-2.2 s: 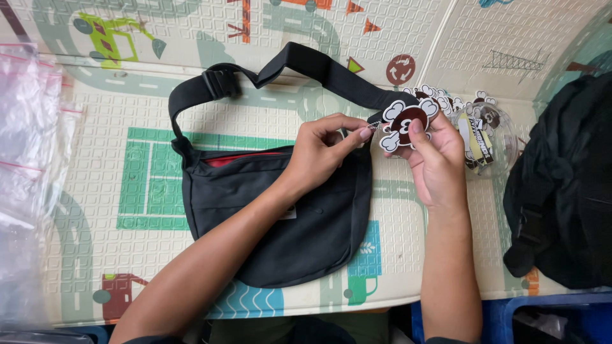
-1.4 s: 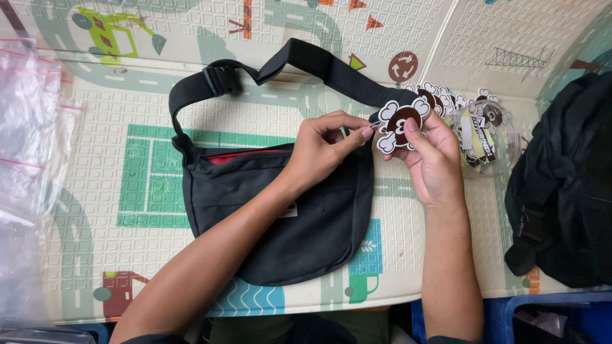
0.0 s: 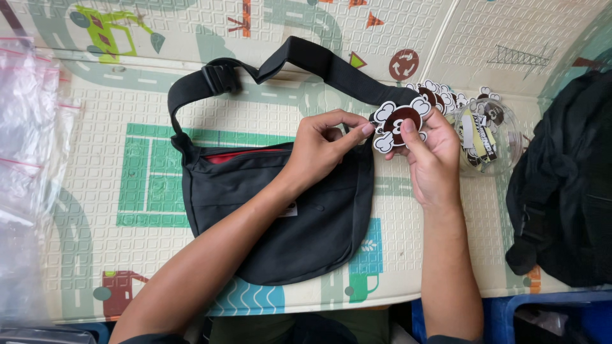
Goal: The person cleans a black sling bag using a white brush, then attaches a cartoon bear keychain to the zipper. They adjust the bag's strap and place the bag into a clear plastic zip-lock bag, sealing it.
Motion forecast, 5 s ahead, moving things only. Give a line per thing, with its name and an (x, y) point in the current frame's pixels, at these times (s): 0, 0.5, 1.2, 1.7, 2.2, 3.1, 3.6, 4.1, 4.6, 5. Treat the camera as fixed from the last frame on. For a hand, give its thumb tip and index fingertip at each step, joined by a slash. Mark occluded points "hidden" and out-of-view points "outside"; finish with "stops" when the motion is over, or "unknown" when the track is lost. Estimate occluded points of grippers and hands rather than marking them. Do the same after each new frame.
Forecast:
cartoon bear keychain: (403, 124) (393, 120) (382, 128) (385, 140) (382, 146) (363, 171) (371, 170) (371, 172) (365, 174) (355, 165)
left hand: (369, 129)/(370, 123) (365, 124)/(371, 117) (362, 124)/(362, 117) (367, 127)/(372, 117) (368, 132)/(369, 128) (374, 143)/(376, 143) (375, 144)/(385, 136) (371, 146)/(368, 149) (371, 148)/(365, 144) (361, 131)/(357, 137)
right hand: (404, 118)/(404, 118) (397, 116)/(393, 124) (373, 127)/(398, 102) (381, 119)/(380, 119) (378, 121)/(376, 117) (378, 139)/(374, 131) (388, 126)/(386, 126) (376, 127)/(379, 124) (370, 138)/(373, 135) (371, 144)/(373, 144)

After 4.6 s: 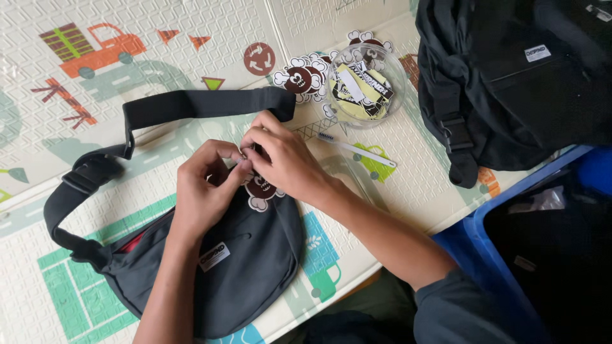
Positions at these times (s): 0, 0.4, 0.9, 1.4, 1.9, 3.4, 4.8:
cartoon bear keychain: (260, 185) (243, 183) (239, 181) (239, 170) (232, 173) (162, 216) (158, 299)
left hand: (248, 161)/(240, 160) (235, 149)/(238, 154) (243, 152)/(241, 148) (244, 163)/(245, 149) (255, 182)/(247, 145) (217, 155)/(213, 147) (73, 193)/(52, 142)
right hand: (247, 149)/(247, 146) (250, 156)/(251, 154) (255, 147)/(254, 145) (252, 140)/(250, 136) (255, 137)/(253, 133) (231, 146)/(230, 144) (238, 164)/(250, 163)

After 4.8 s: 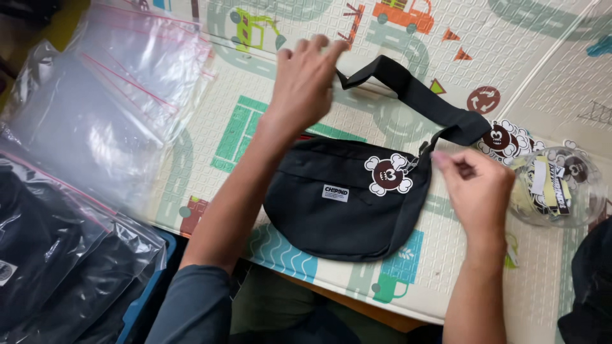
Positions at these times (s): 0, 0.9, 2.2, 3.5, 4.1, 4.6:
left hand: (317, 82)/(345, 45) (215, 53)/(208, 30) (173, 60)/(171, 73) (342, 116)/(343, 93) (341, 104)/(331, 115) (326, 98)/(334, 81)
right hand: (434, 157)/(442, 163) (396, 169)/(396, 159) (470, 166)/(450, 145) (444, 140)/(462, 110) (414, 127)/(425, 135) (400, 146)/(405, 134)

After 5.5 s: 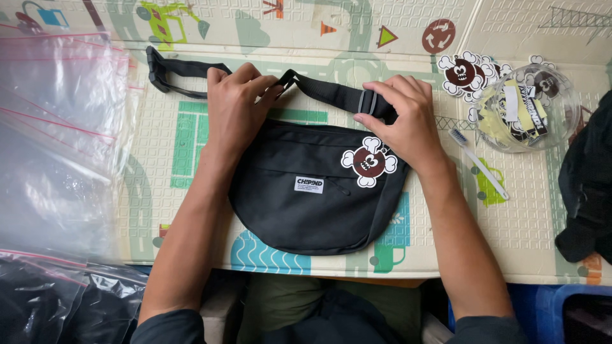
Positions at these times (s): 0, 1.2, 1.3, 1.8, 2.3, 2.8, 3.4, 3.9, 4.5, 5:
black sling bag: (314, 187) (314, 182) (313, 180) (312, 172) (327, 185) (344, 179) (340, 186) (330, 190) (328, 190) (324, 184)
left hand: (279, 84)/(275, 85) (151, 77)/(139, 31) (158, 76)/(144, 41) (120, 61)/(93, 40) (128, 86)/(146, 69) (157, 55)/(148, 65) (140, 66)/(138, 63) (237, 80)/(241, 61) (284, 119)/(288, 119) (258, 102)/(256, 99)
right hand: (358, 115)/(365, 86) (403, 92)/(397, 90) (396, 91)/(391, 80) (431, 90)/(431, 89) (440, 108)/(428, 109) (462, 85)/(457, 96) (438, 100)/(430, 120) (370, 113)/(365, 95) (315, 83)/(298, 65) (341, 88)/(346, 82)

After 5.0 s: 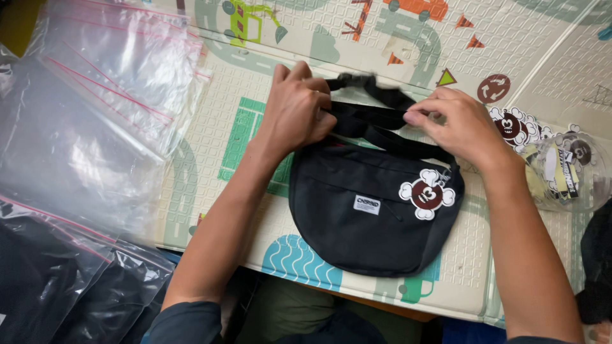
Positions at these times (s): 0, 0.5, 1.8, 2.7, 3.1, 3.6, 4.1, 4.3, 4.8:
black sling bag: (371, 205) (358, 202) (368, 219) (371, 223) (377, 210) (374, 201) (362, 201) (364, 201) (367, 198)
left hand: (326, 115)/(323, 111) (352, 110)/(341, 108) (377, 181)/(382, 177) (414, 180)/(419, 179) (377, 147)/(382, 148) (384, 148)/(380, 144) (371, 152)/(365, 148) (370, 142)/(364, 137) (410, 204)/(413, 159)
right hand: (407, 119)/(409, 114) (410, 158)/(430, 168) (412, 166)/(422, 156) (389, 225)/(364, 197) (445, 184)/(423, 177) (421, 167)/(404, 158) (406, 159)/(397, 161) (403, 159)/(395, 161) (455, 140)/(442, 142)

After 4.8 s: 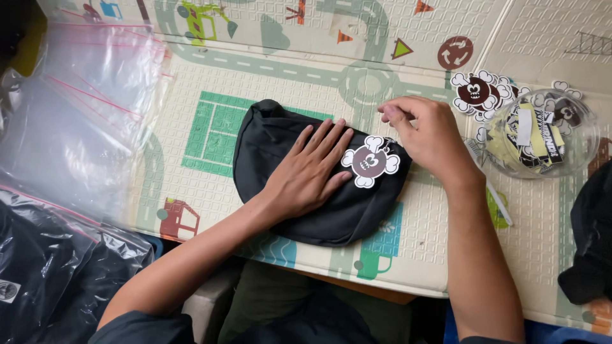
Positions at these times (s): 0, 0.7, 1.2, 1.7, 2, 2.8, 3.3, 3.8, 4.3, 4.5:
clear plastic zip-lock bag: hidden hidden hidden (62, 143) (56, 140) (68, 139) (91, 125) (80, 124) (42, 125) (38, 119)
left hand: (350, 176)/(352, 131) (314, 180)/(315, 137) (322, 195)/(336, 175) (141, 133)/(97, 108) (118, 135)/(101, 143) (93, 147)/(75, 123) (152, 84)/(121, 54) (143, 133)/(108, 111) (54, 107)/(63, 104) (121, 128)/(123, 123)
right hand: (388, 107)/(380, 111) (292, 165)/(302, 113) (339, 135)/(332, 95) (276, 187)/(269, 139) stops

